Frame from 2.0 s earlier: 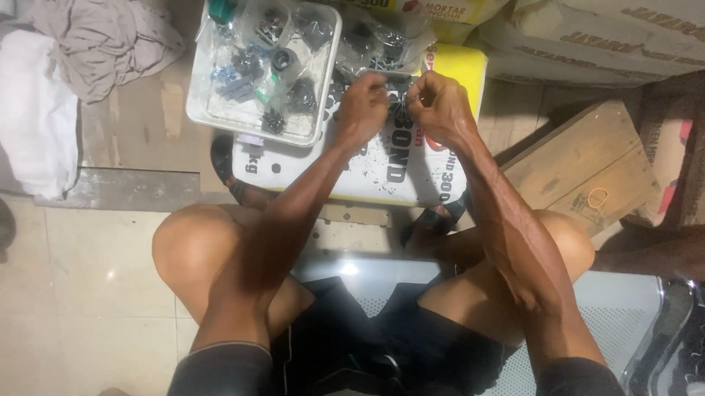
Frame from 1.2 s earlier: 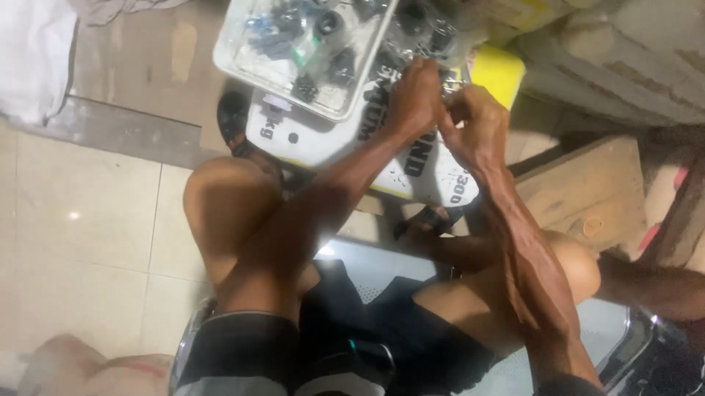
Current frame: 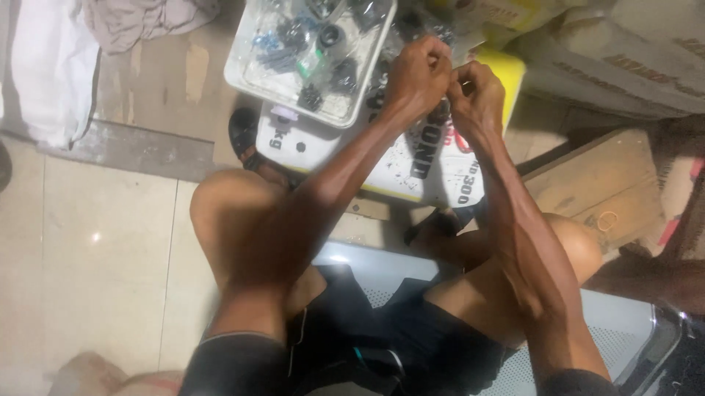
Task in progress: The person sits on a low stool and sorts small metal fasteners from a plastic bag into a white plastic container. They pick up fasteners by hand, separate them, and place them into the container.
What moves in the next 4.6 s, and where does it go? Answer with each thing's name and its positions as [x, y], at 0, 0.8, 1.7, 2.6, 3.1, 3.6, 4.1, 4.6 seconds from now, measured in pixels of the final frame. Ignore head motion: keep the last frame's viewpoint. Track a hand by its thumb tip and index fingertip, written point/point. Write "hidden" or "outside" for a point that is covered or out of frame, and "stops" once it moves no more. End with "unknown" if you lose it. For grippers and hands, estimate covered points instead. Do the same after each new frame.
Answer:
small metal screw: [454, 73] [481, 60] [477, 76] [452, 83] [451, 72] [455, 72] hidden hidden
left hand: [449, 58]/[451, 63] [486, 54]/[477, 51] [471, 85]/[477, 78] [450, 79]/[445, 75] [433, 61]/[434, 57] [449, 76]/[455, 81] [424, 62]/[428, 57] [403, 126]/[403, 124]
right hand: [454, 83]/[452, 87] [478, 65]/[479, 73] [495, 67]/[493, 73] [464, 85]/[463, 89] [461, 78]/[456, 70] [458, 74]/[462, 78] [417, 86]/[414, 90] [415, 132]/[418, 115]

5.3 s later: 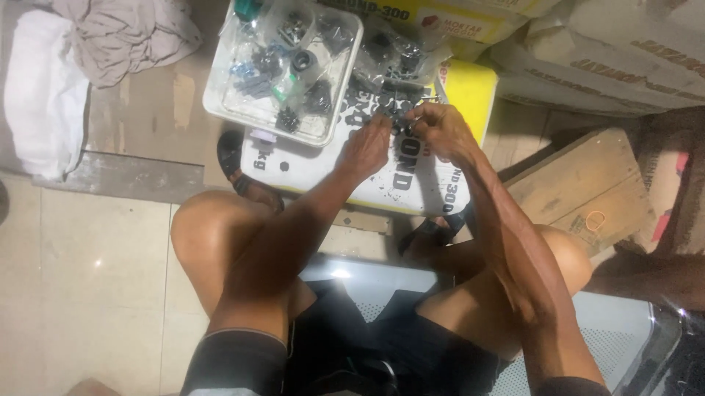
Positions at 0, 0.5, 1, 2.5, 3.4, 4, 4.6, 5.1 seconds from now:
small metal screw: [409, 117] [427, 107] [420, 103] hidden hidden hidden hidden hidden
small metal screw: hidden hidden hidden hidden [416, 113] [447, 94] [438, 94] [418, 85]
left hand: [383, 134]/[385, 131] [396, 115]/[399, 110] [404, 97]/[402, 91] [385, 128]/[388, 130] [388, 133]/[389, 122] [398, 117]/[398, 123] [409, 97]/[404, 83] [406, 78]/[400, 71]
right hand: [414, 126]/[404, 119] [431, 113]/[429, 111] [431, 108]/[422, 104] [427, 137]/[422, 129] [419, 118]/[420, 117] [450, 105]/[454, 100] [448, 109]/[443, 96] [437, 101]/[429, 87]

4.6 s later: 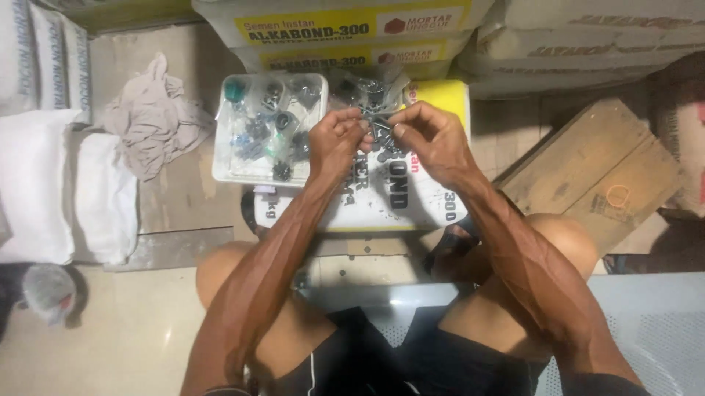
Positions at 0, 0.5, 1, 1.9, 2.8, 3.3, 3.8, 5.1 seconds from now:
small metal screw: [381, 120] [367, 116] [376, 119] hidden hidden hidden hidden hidden
small metal screw: hidden hidden hidden hidden [389, 146] [392, 151] [393, 147] [402, 131]
left hand: [363, 127]/[359, 116] [356, 113]/[352, 108] [370, 126]/[375, 120] [364, 141]/[370, 140] [358, 156]/[360, 156] [395, 152]/[391, 158] [388, 137]/[393, 134] [369, 162]/[371, 159]
right hand: [394, 130]/[387, 120] [384, 125]/[375, 115] [381, 125]/[373, 116] [403, 146]/[401, 139] [391, 149]/[396, 149] [394, 153]/[392, 142] [400, 154]/[394, 144] [382, 139]/[381, 132]

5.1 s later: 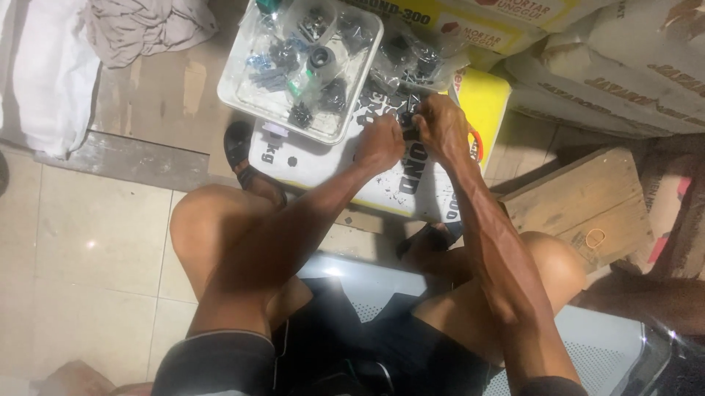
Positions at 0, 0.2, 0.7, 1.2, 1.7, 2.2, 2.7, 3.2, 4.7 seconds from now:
small metal screw: hidden hidden hidden [444, 136] [421, 133] [423, 126] hidden hidden hidden
left hand: [397, 137]/[397, 134] [391, 141]/[395, 144] [402, 139]/[406, 139] [392, 140]/[391, 146] [403, 126]/[406, 122] [416, 129]/[421, 124] [400, 134]/[405, 135] [407, 141]/[404, 146] [441, 101]/[448, 93]
right hand: [419, 117]/[420, 110] [440, 118]/[436, 113] [430, 147]/[429, 130] [441, 140]/[434, 134] [431, 144]/[421, 132] [430, 132]/[424, 126] [423, 115]/[423, 111] [445, 135]/[443, 137] [460, 125]/[457, 119]

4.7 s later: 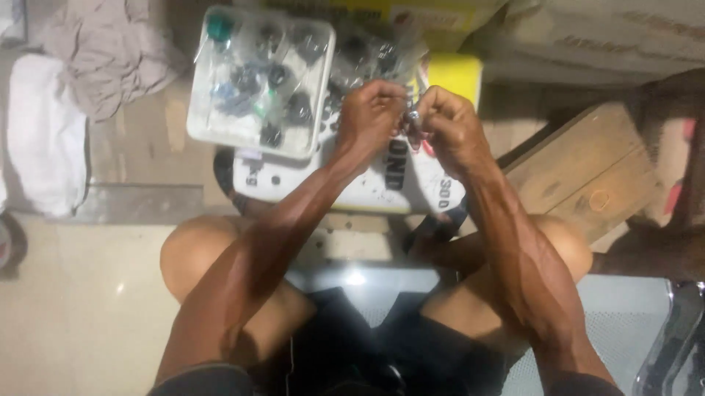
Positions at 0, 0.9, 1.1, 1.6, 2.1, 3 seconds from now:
small bunch of metal screws: [413, 113] [412, 94] [407, 90] [394, 96] [395, 98] [409, 111]
left hand: [397, 102]/[403, 93] [400, 89]/[395, 80] [394, 79]/[393, 72] [387, 76]/[387, 75] [383, 83]/[387, 84] [363, 153]/[364, 146]
right hand: [420, 122]/[415, 117] [423, 98]/[420, 88] [422, 90]/[414, 83] [402, 99]/[400, 94] [403, 102]/[403, 98] [404, 121]/[406, 105]

